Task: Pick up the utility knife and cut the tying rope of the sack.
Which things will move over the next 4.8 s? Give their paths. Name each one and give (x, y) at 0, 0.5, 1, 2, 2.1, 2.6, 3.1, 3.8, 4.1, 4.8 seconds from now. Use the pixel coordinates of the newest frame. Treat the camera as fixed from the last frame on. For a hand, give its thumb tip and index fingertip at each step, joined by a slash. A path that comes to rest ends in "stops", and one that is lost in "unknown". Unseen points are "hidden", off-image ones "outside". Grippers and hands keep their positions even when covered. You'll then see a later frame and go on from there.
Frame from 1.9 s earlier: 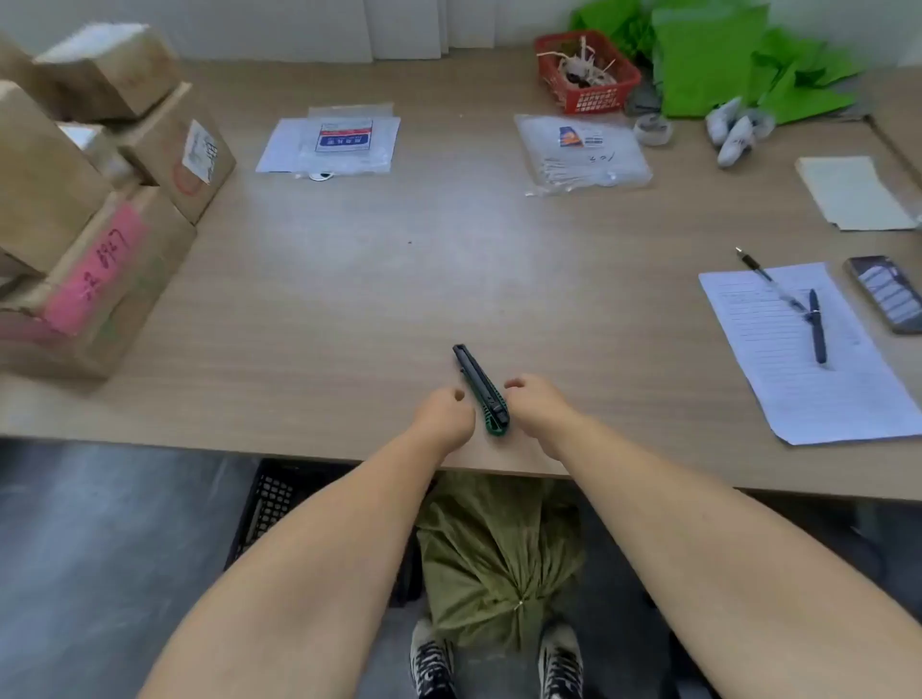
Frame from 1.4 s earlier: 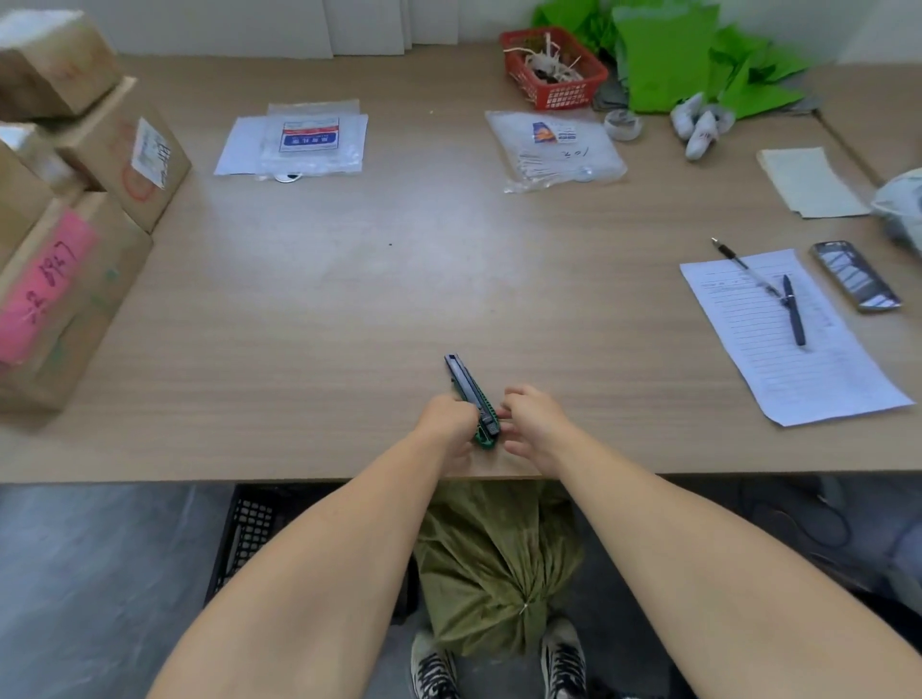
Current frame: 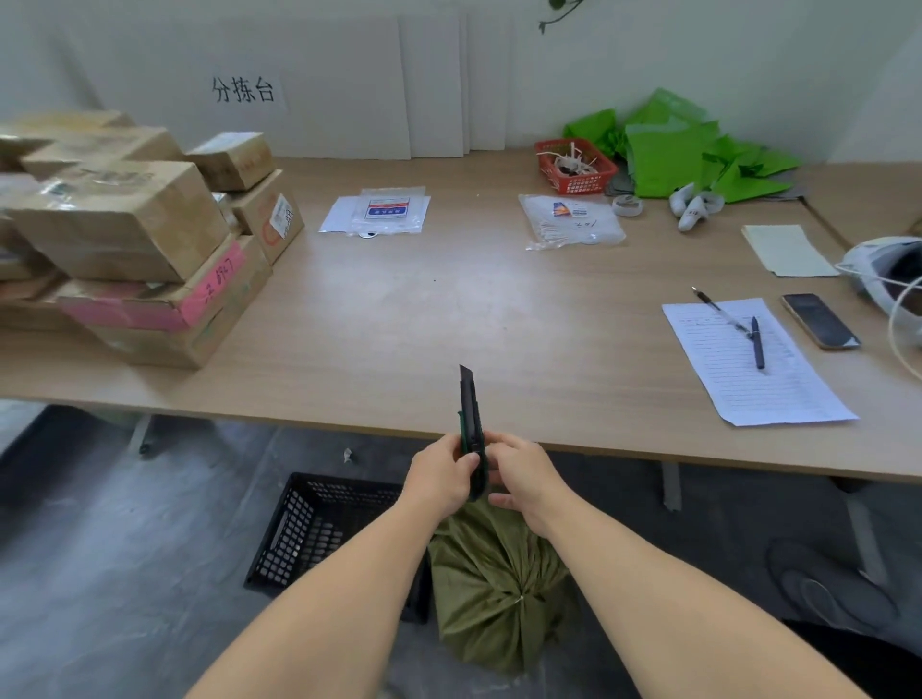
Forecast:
black and green utility knife: (471, 431) (442, 508) (453, 503) (464, 543) (453, 543) (464, 535) (462, 535) (476, 559) stops
white tying rope: (521, 594) hidden hidden hidden hidden (480, 577) (487, 572) (507, 551) stops
left hand: (474, 449)/(476, 440) (442, 522)/(446, 506) (450, 513)/(451, 509) (468, 553)/(465, 559) (464, 558)/(460, 549) (480, 544)/(480, 529) (473, 527)/(477, 530) (471, 565)/(466, 561) stops
right hand: (489, 450)/(468, 433) (456, 533)/(448, 513) (468, 525)/(457, 516) (479, 559)/(489, 546) (483, 548)/(490, 544) (487, 535)/(479, 536) (478, 552)/(486, 523) (503, 534)/(514, 523) (499, 532)/(512, 519) (496, 531)/(510, 517)

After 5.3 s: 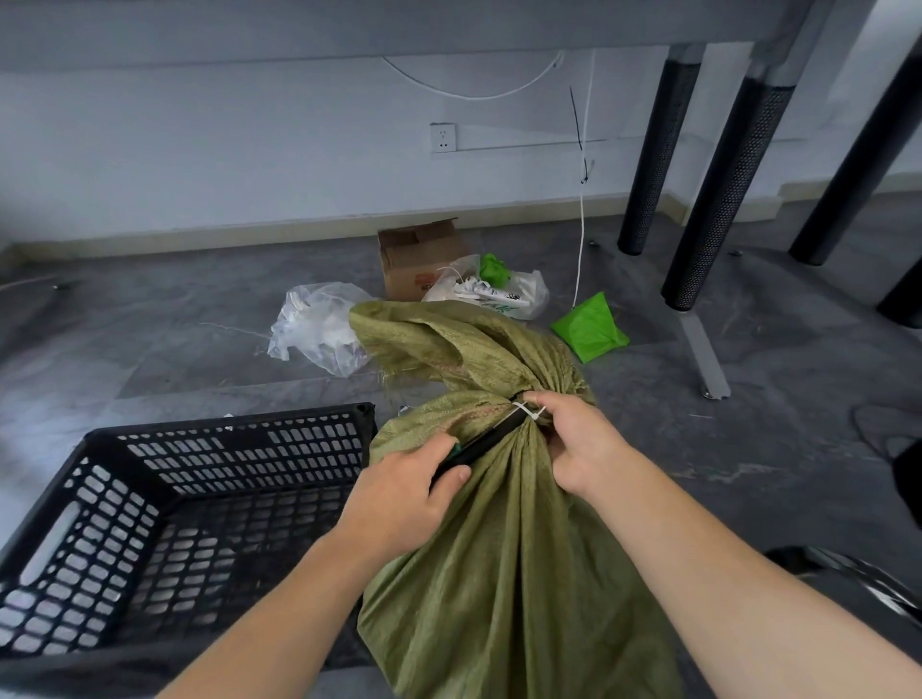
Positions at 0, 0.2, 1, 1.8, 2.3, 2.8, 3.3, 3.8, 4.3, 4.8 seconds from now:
black and green utility knife: (470, 450) (471, 454) (459, 443) (477, 443) (480, 430) (483, 442) (471, 403) (456, 368) (432, 400) (481, 455)
white tying rope: (532, 412) (528, 412) (529, 414) (522, 393) (521, 386) (519, 385) (516, 375) hidden hidden hidden
left hand: (469, 463)/(458, 452) (472, 470)/(464, 471) (451, 450)/(445, 435) (479, 457)/(478, 465) (485, 436)/(469, 455) (492, 442)/(486, 462) (471, 410)/(453, 403) (457, 376)/(439, 383) (452, 411)/(434, 425) (516, 483)/(490, 468)
right hand: (519, 402)/(517, 401) (516, 402)/(529, 394) (510, 394)/(529, 379) (522, 396)/(536, 372) (513, 390)/(519, 367) (515, 390)/(516, 371) (512, 379)/(521, 363) (478, 414)/(476, 393) (502, 427)/(487, 384) (621, 409)/(598, 399)

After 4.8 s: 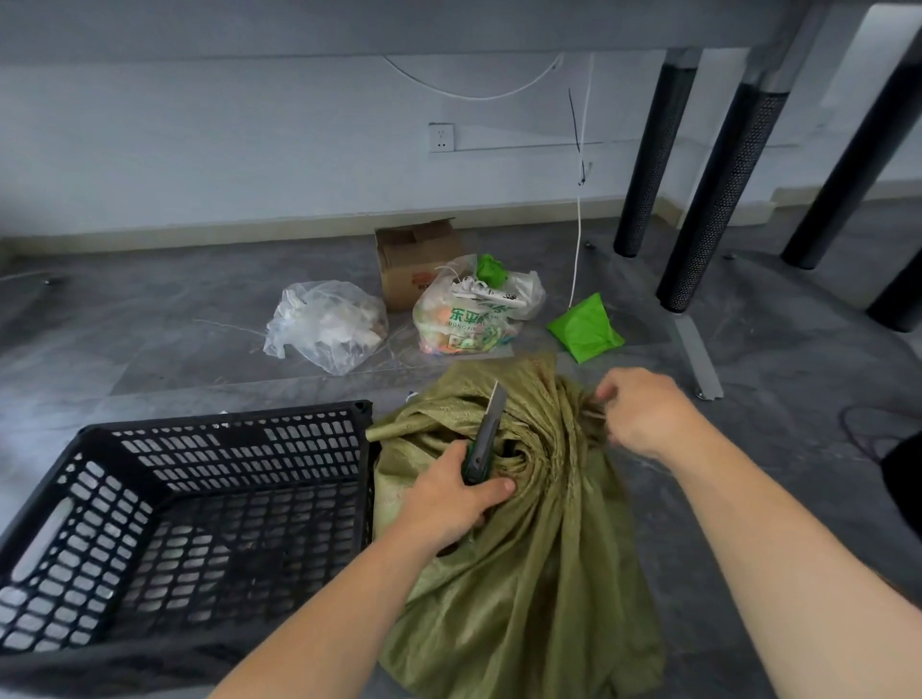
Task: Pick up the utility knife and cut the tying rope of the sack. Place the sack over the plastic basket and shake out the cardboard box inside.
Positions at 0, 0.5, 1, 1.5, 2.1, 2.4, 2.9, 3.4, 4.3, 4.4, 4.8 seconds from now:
black and green utility knife: (480, 451) (449, 542) (415, 532) (478, 542) (496, 541) (436, 514) (391, 437) (393, 431) (410, 540) (410, 566) (417, 600)
olive green woven sack: (519, 540) (517, 552) (529, 557) (552, 536) (552, 536) (552, 536) (552, 536) (552, 536) (555, 561) (558, 558) (567, 561)
white tying rope: hidden hidden hidden (517, 403) (466, 411) (442, 424) (427, 408) hidden hidden hidden hidden
left hand: (515, 479)/(488, 465) (482, 526)/(486, 527) (415, 517)/(433, 525) (483, 550)/(490, 516) (498, 543)/(498, 515) (439, 518)/(449, 523) (410, 435)/(412, 438) (405, 430)/(405, 427) (419, 563)/(388, 547) (417, 596)/(396, 582) (414, 621)/(408, 596)
right hand: (618, 407)/(596, 397) (520, 414)/(502, 404) (557, 478)/(554, 479) (538, 406)/(524, 393) (487, 398)/(475, 397) (455, 407)/(448, 408) (434, 397)/(436, 397) (419, 373)/(425, 385) (422, 452)/(427, 451) (424, 456)/(430, 454) (431, 464)/(437, 452)

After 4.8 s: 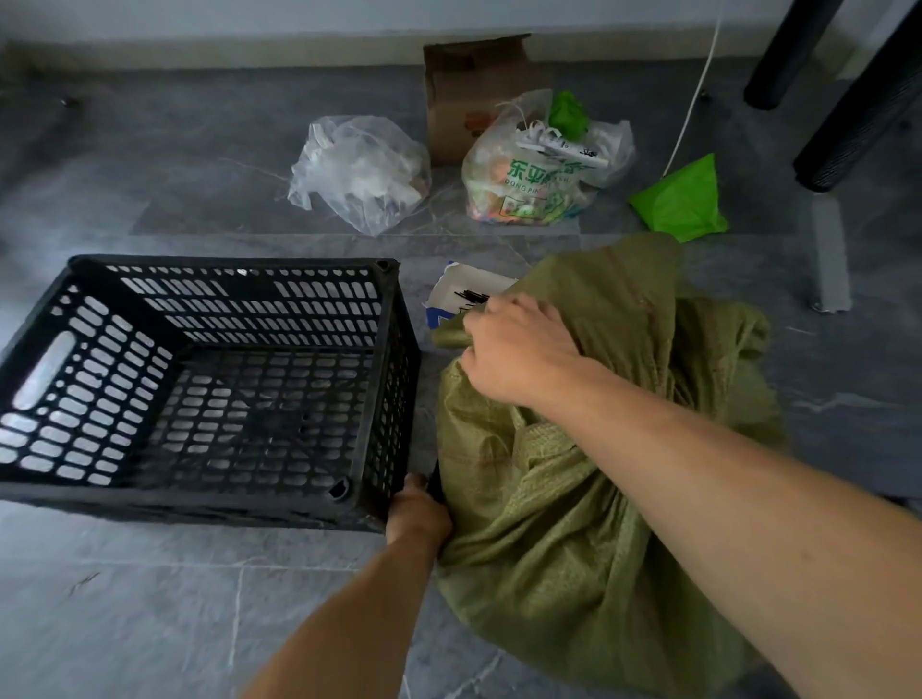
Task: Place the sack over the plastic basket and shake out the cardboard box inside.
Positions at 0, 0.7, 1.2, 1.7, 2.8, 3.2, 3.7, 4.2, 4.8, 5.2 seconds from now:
black and green utility knife: (435, 487) (415, 474) (415, 474) hidden hidden hidden hidden hidden hidden hidden
olive green woven sack: (605, 468) (593, 465) (591, 454) (581, 477) (73, 599) (138, 561) (215, 521) (182, 523) (210, 471) (199, 483)
left hand: (430, 507)/(427, 481) (452, 447)/(460, 457) (482, 457)/(482, 472) (431, 429)/(449, 460) unknown
right hand: (465, 345)/(474, 332) (491, 336)/(497, 316) (634, 406)/(651, 364) (863, 116)/(881, 27) outside outside/(46, 175) outside/(85, 208) (45, 153)/(93, 175) outside/(38, 208) (24, 297)/(113, 234)

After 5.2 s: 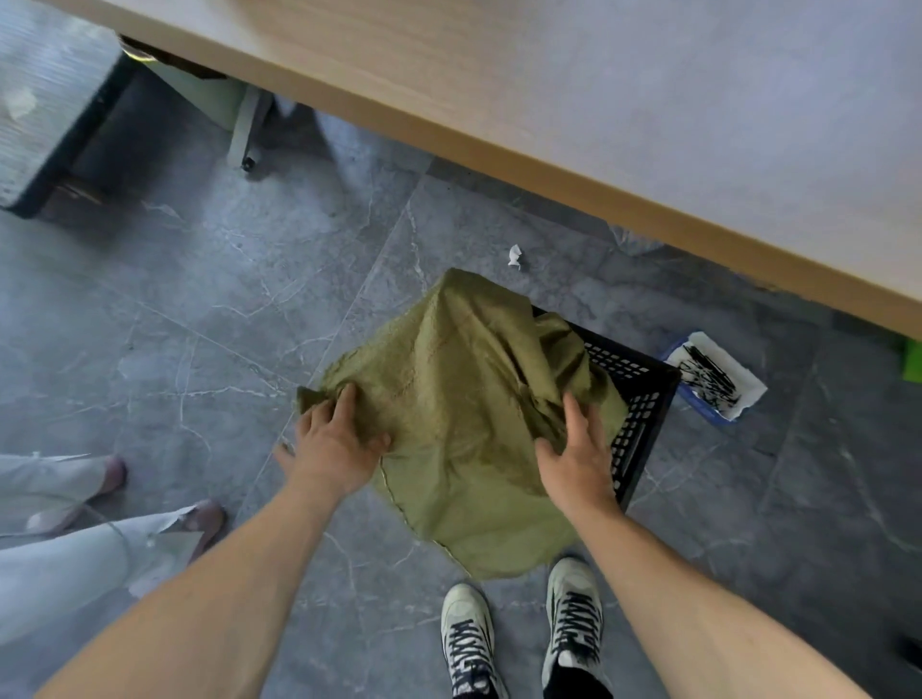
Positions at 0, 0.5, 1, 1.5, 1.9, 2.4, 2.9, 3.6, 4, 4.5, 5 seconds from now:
olive green woven sack: (468, 425) (488, 430) (497, 442) (509, 504) (501, 558) (565, 634) (507, 594) (512, 559) (512, 534) (587, 603) hidden
left hand: (385, 431)/(350, 386) (342, 395)/(355, 396) (352, 414)/(373, 413) (301, 447)/(331, 437) (194, 540)/(232, 511) (119, 540)/(198, 515) (139, 378)/(205, 363) (106, 277)/(147, 259) (114, 301)/(182, 293) (17, 321)/(38, 288) unknown
right hand: (542, 439)/(570, 391) (557, 511)/(569, 519) (593, 551)/(597, 527) (665, 630)/(654, 582) (746, 662)/(737, 620) outside/(873, 655) outside/(919, 597) outside outside/(815, 612) outside unknown

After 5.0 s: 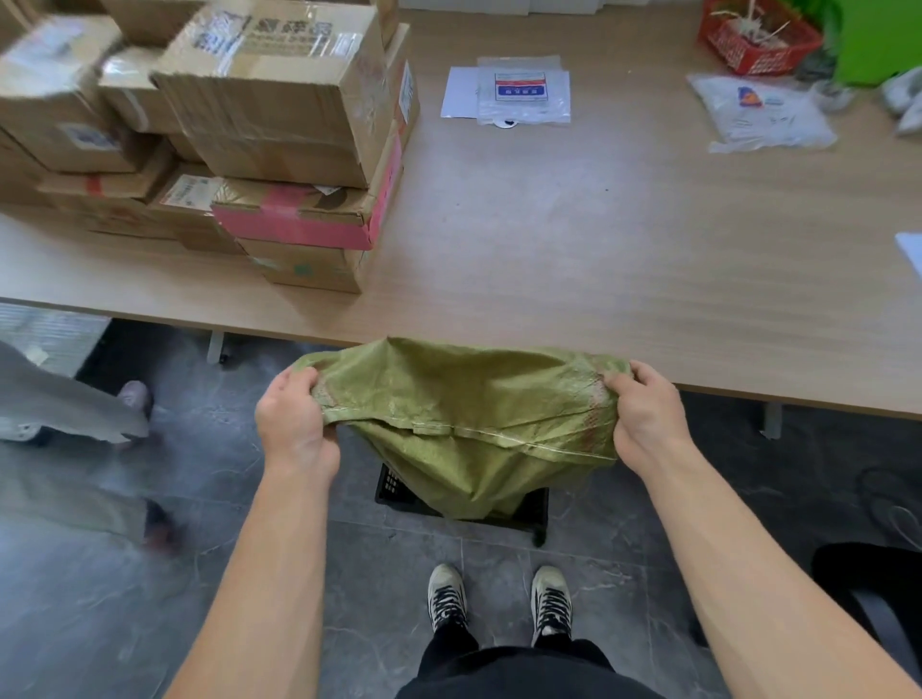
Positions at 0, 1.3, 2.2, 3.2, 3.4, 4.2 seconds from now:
olive green woven sack: (464, 421) (472, 406) (483, 388) (495, 348) (497, 350) (488, 340)
left hand: (320, 379)/(325, 372) (314, 343)/(323, 320) (323, 313)/(333, 294) (269, 235)/(286, 210) (273, 232)/(292, 216) (233, 248)/(211, 174)
right hand: (603, 384)/(595, 370) (618, 344)/(610, 323) (630, 297)/(623, 278) (715, 225)/(720, 201) (713, 213)/(716, 194) (726, 251)/(762, 114)

